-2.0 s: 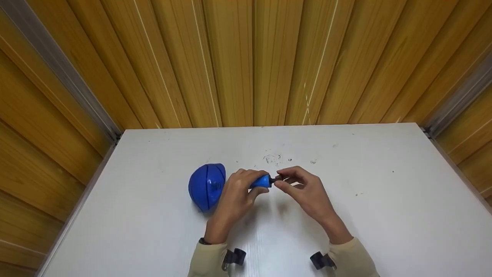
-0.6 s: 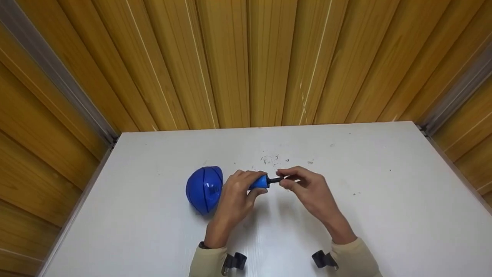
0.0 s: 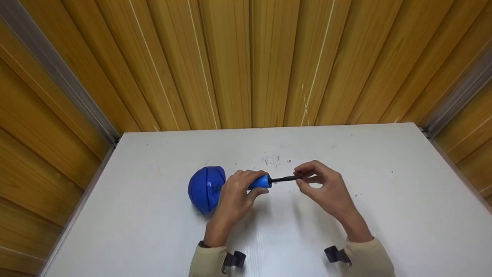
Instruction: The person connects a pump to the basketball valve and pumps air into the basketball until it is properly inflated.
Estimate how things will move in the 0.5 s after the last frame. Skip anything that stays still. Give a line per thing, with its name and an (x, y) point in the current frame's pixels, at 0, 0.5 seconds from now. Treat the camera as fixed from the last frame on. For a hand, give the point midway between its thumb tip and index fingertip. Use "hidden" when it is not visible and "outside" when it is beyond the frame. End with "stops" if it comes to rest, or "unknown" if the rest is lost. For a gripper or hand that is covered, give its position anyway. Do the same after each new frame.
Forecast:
right hand: (301, 179) (312, 175)

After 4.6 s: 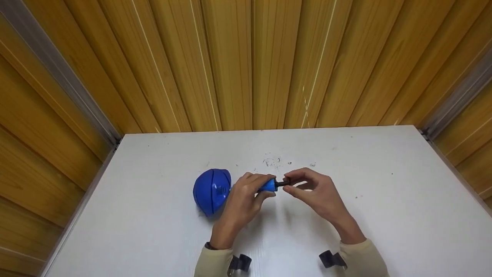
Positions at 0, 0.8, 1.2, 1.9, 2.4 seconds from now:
right hand: (290, 185) (288, 183) (310, 177) (284, 185) (319, 176)

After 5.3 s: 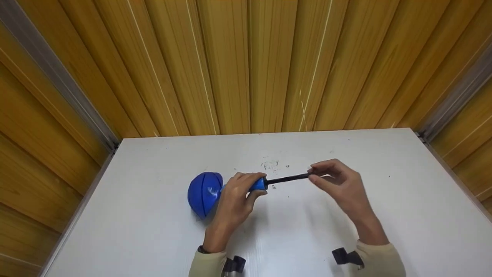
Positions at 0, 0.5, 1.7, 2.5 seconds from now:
right hand: (313, 178) (284, 189) (286, 187) (280, 188)

